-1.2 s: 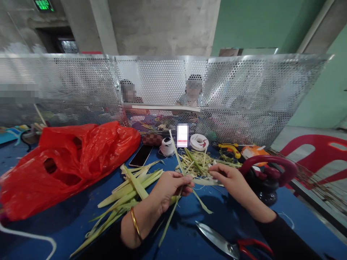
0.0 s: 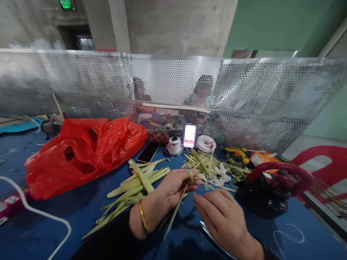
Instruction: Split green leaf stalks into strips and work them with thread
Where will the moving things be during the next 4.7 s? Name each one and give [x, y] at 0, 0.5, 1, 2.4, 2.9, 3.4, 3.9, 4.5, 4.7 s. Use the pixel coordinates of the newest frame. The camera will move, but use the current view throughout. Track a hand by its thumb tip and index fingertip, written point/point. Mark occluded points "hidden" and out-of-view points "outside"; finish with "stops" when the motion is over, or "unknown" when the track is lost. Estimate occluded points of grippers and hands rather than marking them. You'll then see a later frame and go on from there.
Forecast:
thin pale green leaf strips knotted together: [190, 178] [197, 185] [196, 185] [196, 183] [205, 192] [205, 196] [205, 196] [201, 191] [202, 191]
left hand: [197, 174]/[198, 174] [206, 181]/[205, 185] unknown
right hand: [201, 201]/[193, 198] [213, 180]/[212, 185] [198, 203]/[190, 203] [207, 193]/[199, 193] [210, 182]/[209, 188] [208, 182]/[212, 194] [206, 183]/[209, 192] [209, 194]/[206, 193] [212, 186]/[212, 191]

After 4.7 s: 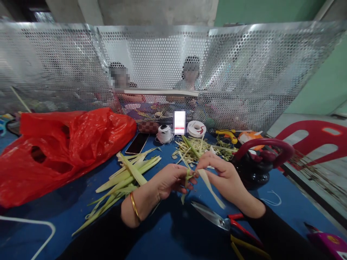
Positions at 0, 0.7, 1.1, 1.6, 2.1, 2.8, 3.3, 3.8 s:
thin pale green leaf strips knotted together: [189, 176] [185, 181] [173, 206] [179, 210] [179, 205] [186, 211] [182, 206] [183, 208]
left hand: [196, 175]/[196, 179] [193, 178]/[194, 184] [183, 202]/[185, 208] [185, 202]/[185, 210] [186, 202]/[193, 208] [191, 213]/[198, 218] [196, 217]/[194, 230] [194, 220]/[194, 231]
right hand: [198, 170]/[198, 175] [208, 154]/[204, 156] [184, 199]/[180, 205] [185, 212]/[177, 216] [190, 206]/[181, 207] [193, 205]/[185, 201] [187, 209]/[184, 215] [187, 210]/[185, 218]

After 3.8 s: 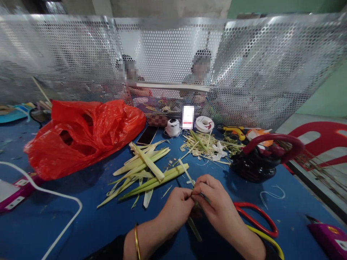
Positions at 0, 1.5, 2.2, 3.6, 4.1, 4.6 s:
thin pale green leaf strips knotted together: [192, 191] [199, 194] [194, 192] [181, 175] [184, 182] [188, 184]
left hand: [202, 201]/[203, 210] [200, 187]/[207, 197] [194, 184]/[203, 193] [187, 174]/[188, 169] [189, 178]/[192, 175] [194, 184]/[193, 180]
right hand: [196, 192]/[195, 199] [197, 176]/[195, 188] [201, 178]/[202, 185] [184, 204]/[185, 220] [196, 184]/[194, 181] [200, 184]/[197, 189]

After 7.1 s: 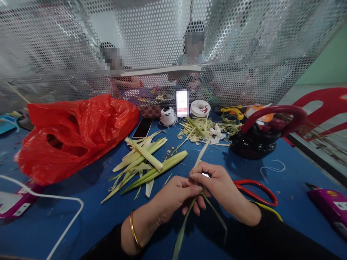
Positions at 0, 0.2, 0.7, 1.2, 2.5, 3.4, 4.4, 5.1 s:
thin pale green leaf strips knotted together: [200, 189] [200, 189] [196, 182] [195, 179] [186, 173] stops
left hand: [206, 186]/[206, 202] [209, 192]/[210, 205] [199, 178]/[205, 190] [201, 179]/[204, 186] [189, 168]/[190, 170] [190, 170]/[193, 165] [193, 171]/[188, 174] [191, 169]/[187, 173]
right hand: [190, 174]/[197, 182] [191, 174]/[197, 182] [201, 161]/[197, 167] [193, 167]/[197, 176] [192, 172]/[197, 185] [187, 183]/[187, 194] [196, 174]/[196, 184] [197, 172]/[195, 180]

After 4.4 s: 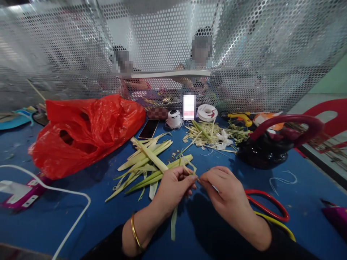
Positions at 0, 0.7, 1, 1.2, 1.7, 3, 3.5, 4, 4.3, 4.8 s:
thin pale green leaf strips knotted together: [194, 177] [193, 176] [198, 180] [199, 183] [200, 184] [195, 176] [195, 176] [194, 175] [192, 175] [191, 176]
left hand: [200, 175]/[194, 179] [198, 173]/[194, 178] [200, 174]/[202, 185] [207, 183]/[202, 189] [206, 181]/[203, 187] [200, 175]/[199, 172] [198, 178]/[198, 172] [198, 176]/[196, 171] [199, 175]/[195, 174] [197, 172]/[195, 174]
right hand: [203, 180]/[202, 189] [204, 177]/[202, 185] [200, 173]/[199, 179] [200, 175]/[206, 183] [202, 170]/[207, 180] [191, 187]/[191, 196] [192, 191]/[195, 202] [193, 189]/[194, 198] [198, 179]/[197, 180] [199, 182]/[198, 191]

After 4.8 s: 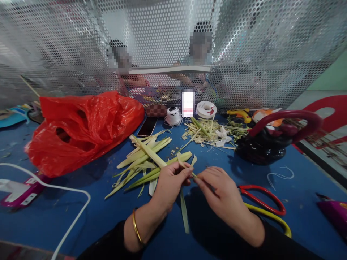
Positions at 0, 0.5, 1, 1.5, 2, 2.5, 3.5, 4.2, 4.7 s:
thin pale green leaf strips knotted together: [190, 173] [198, 182] [200, 180] [181, 169] [184, 168] [190, 167] [189, 169] [192, 170] [189, 168]
left hand: [196, 168]/[194, 170] [209, 182]/[204, 186] [213, 196]/[211, 202] [186, 161]/[191, 164] [190, 167]/[192, 170] [188, 163]/[195, 166] [196, 169]/[193, 167] [197, 171]/[194, 170] [192, 166]/[193, 163]
right hand: [198, 178]/[197, 187] [199, 169]/[206, 180] [194, 177]/[198, 186] [190, 195]/[184, 196] [202, 182]/[195, 180] [210, 165]/[206, 158] [202, 170]/[202, 174] [192, 183]/[196, 195] [190, 182]/[194, 194]

